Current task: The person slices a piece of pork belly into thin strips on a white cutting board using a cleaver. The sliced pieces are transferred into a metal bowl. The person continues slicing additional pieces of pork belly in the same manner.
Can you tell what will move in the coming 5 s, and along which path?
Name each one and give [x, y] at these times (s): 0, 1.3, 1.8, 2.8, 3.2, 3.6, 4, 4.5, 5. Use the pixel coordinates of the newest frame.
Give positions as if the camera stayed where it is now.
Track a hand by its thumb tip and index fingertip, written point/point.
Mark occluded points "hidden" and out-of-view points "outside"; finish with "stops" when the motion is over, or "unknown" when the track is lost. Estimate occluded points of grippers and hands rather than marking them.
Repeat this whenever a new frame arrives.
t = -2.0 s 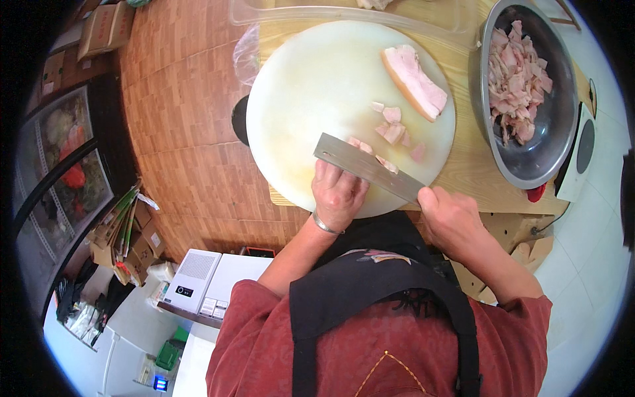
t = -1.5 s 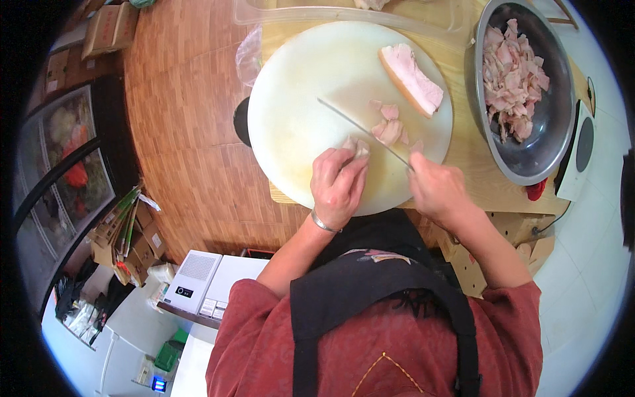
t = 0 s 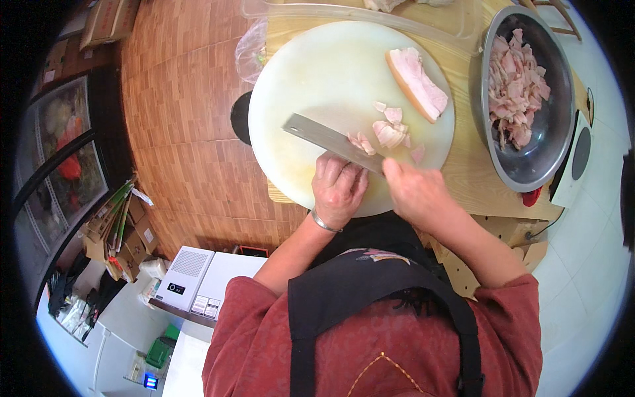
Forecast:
steel cleaver: [334, 143] [363, 160] [348, 154] [352, 161] [360, 153] [372, 176] [359, 166] [368, 156] [362, 167]
right hand: [396, 181]/[394, 176] [418, 199]/[421, 195] [405, 193]/[405, 185] [407, 200]/[406, 194] [410, 195]/[416, 192] [424, 219]/[428, 217] [413, 207]/[411, 201] [416, 201]/[418, 196] [414, 209]/[415, 205]

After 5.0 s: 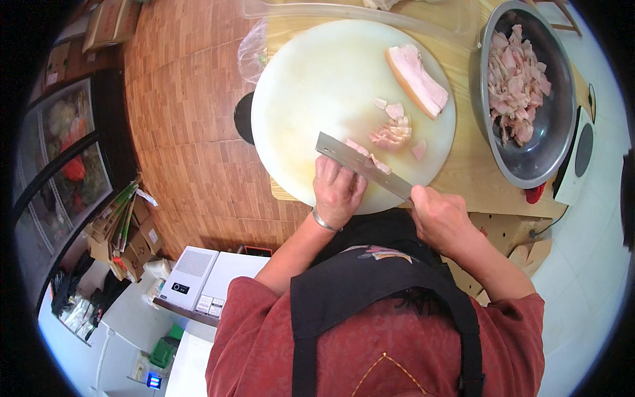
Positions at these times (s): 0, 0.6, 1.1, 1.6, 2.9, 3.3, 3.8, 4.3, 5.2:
steel cleaver: [364, 165] [365, 155] [362, 167] [360, 131] [370, 174] [351, 161] [365, 167] [365, 175] [370, 177]
right hand: [416, 207]/[418, 202] [415, 197]/[419, 192] [416, 208]/[417, 205] [406, 180]/[408, 175] [421, 217]/[424, 214] [405, 202]/[405, 196] [415, 208]/[418, 203] [416, 218]/[420, 215] [420, 221]/[424, 216]

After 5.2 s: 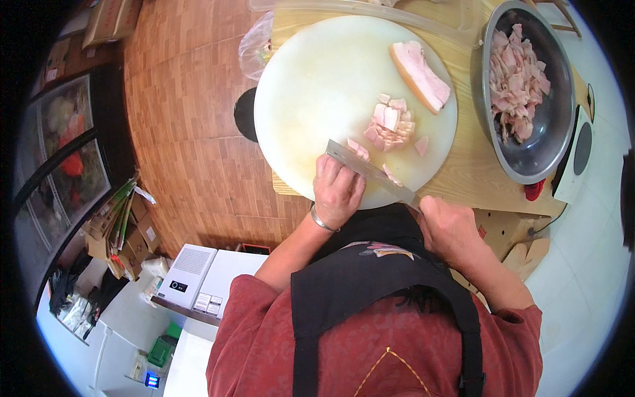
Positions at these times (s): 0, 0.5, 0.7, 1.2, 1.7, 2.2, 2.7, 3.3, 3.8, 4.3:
steel cleaver: [372, 172] [338, 149] [334, 121] [373, 176] [357, 163] [367, 160] [349, 160] [354, 136] [370, 178] [357, 168]
right hand: [422, 216]/[426, 211] [394, 191]/[394, 185] [386, 170]/[389, 163] [424, 221]/[428, 218] [408, 205]/[410, 198] [416, 202]/[420, 198] [405, 205]/[407, 199] [400, 180]/[404, 175] [422, 223]/[427, 219] [412, 213]/[413, 208]

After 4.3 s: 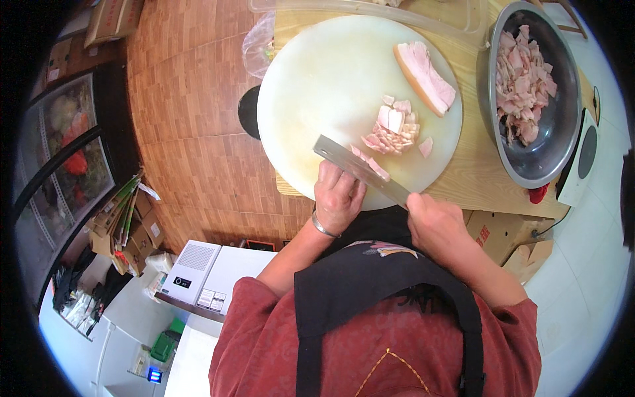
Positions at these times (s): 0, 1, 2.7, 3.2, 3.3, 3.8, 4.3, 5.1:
steel cleaver: [361, 169] [374, 178] [338, 156] [372, 180] [374, 184] [361, 176] [357, 149] [367, 179]
left hand: [360, 177]/[363, 160] [358, 178]/[363, 161] [358, 180]/[360, 170] [356, 180]/[361, 164] [357, 179]/[362, 160] [356, 184]/[360, 166] [359, 181]/[362, 173] [359, 182]/[361, 164]
right hand: [415, 215]/[417, 210] [424, 222]/[428, 219] [398, 198]/[400, 194] [423, 224]/[428, 221] [425, 227]/[429, 226] [414, 218]/[417, 212] [404, 191]/[406, 185] [418, 221]/[423, 217]

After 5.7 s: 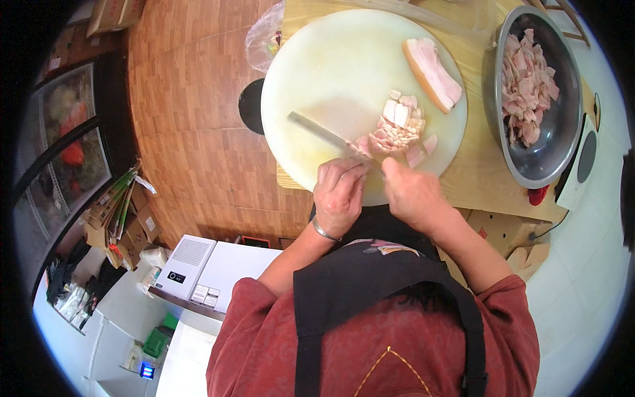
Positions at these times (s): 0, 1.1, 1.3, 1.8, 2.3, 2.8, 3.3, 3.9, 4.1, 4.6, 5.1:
steel cleaver: [333, 139] [330, 148] [359, 138] [366, 176] [333, 153] [372, 179] [371, 178] [360, 164] [348, 139] [370, 182] [360, 170]
right hand: [392, 181]/[391, 175] [388, 188]/[390, 183] [401, 185]/[404, 179] [418, 219]/[423, 216] [391, 192]/[393, 186] [424, 221]/[428, 218] [423, 221]/[425, 216] [407, 203]/[408, 196] [397, 185]/[398, 178] [422, 225]/[425, 221] [409, 213]/[412, 208]

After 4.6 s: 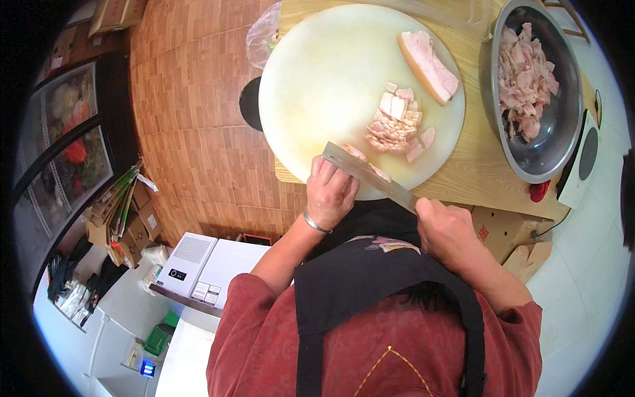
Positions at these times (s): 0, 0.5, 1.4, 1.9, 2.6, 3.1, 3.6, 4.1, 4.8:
steel cleaver: [369, 176] [359, 164] [343, 158] [320, 132] [332, 155] [308, 132] [366, 177] [352, 164] [367, 177]
right hand: [422, 219]/[425, 216] [409, 208]/[412, 202] [398, 202]/[402, 197] [376, 172]/[378, 166] [394, 195]/[392, 190] [369, 172]/[370, 164] [419, 220]/[420, 216] [404, 204]/[404, 200] [421, 220]/[424, 218]

